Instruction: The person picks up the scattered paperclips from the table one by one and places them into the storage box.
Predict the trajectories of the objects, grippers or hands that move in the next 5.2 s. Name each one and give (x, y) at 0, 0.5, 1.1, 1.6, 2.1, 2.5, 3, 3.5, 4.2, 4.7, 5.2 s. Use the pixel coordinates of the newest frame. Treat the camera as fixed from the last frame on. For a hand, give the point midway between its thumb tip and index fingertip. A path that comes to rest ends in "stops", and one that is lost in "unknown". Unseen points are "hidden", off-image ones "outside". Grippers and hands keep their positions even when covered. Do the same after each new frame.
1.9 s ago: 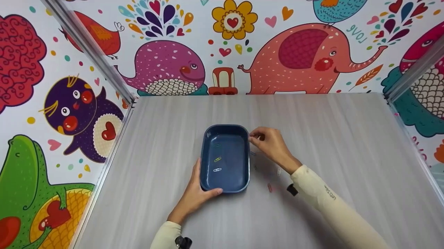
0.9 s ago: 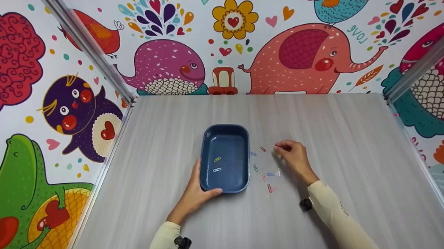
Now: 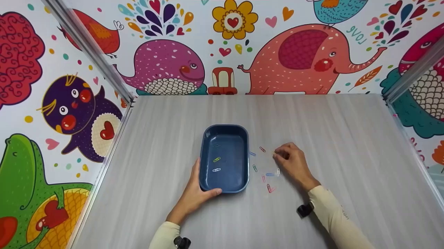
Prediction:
yellow paperclip: (273, 154) (273, 154) (272, 155) (271, 155) (269, 155) (265, 149) (254, 148) (242, 153) (228, 163) (222, 168) (220, 171)
right hand: (274, 158) (275, 159) (275, 160) (274, 158) (273, 157) (270, 153) (257, 152) (245, 156) (230, 166) (225, 170) (222, 172)

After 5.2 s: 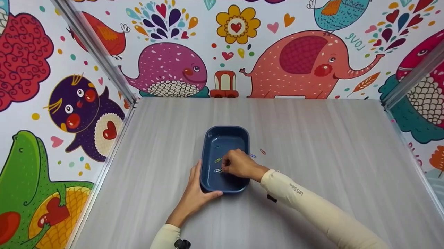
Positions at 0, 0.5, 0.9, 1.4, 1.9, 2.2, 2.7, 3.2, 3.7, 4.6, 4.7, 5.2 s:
right hand: (222, 173) (219, 177) (219, 180) (221, 169) (245, 163) (259, 162) (272, 168) (278, 169) (277, 175) (278, 180) (278, 181) (277, 177)

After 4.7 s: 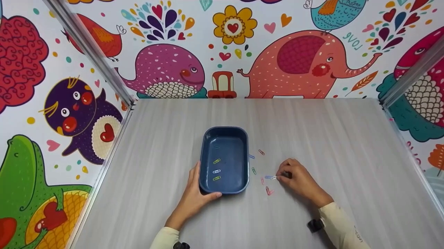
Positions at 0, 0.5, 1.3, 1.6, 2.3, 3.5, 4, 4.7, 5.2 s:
white paperclip: (275, 177) (274, 173) (267, 170) (264, 170) (262, 167) (250, 157) (239, 156) (229, 150) (224, 151)
right hand: (277, 181) (276, 178) (271, 175) (268, 175) (266, 172) (254, 162) (242, 159) (232, 154) (227, 154)

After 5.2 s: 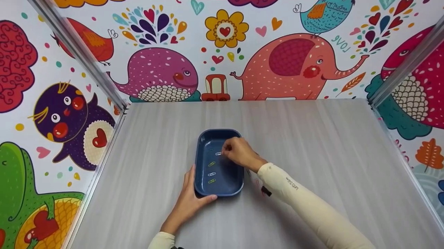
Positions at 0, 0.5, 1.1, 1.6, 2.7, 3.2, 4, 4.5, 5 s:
white paperclip: (219, 154) (212, 153) (210, 152) (207, 151) (213, 156) stops
right hand: (222, 156) (217, 156) (214, 154) (213, 154) (217, 153) (227, 151) (253, 160) (261, 170) (262, 174)

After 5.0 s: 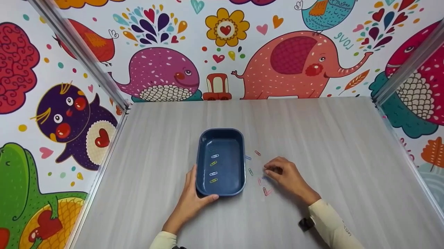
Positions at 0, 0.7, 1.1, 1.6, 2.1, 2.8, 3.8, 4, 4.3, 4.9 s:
blue paperclip: (265, 178) (265, 178) (265, 178) (265, 178) (262, 179) (252, 171) (229, 157) (223, 156) (218, 154) (212, 149)
right hand: (264, 174) (268, 182) (268, 183) (269, 183) (265, 181) (255, 171) (232, 161) (227, 159) (221, 156) (216, 152)

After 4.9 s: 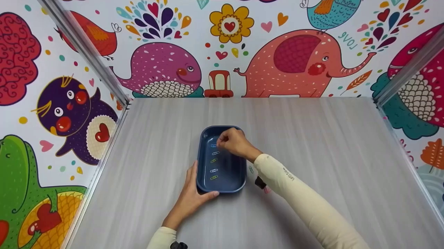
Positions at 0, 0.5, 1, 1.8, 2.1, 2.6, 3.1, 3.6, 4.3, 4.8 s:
right hand: (218, 149) (212, 147) (209, 146) (218, 148) (219, 146) (215, 143) (222, 149) (238, 157) (265, 174) (270, 182)

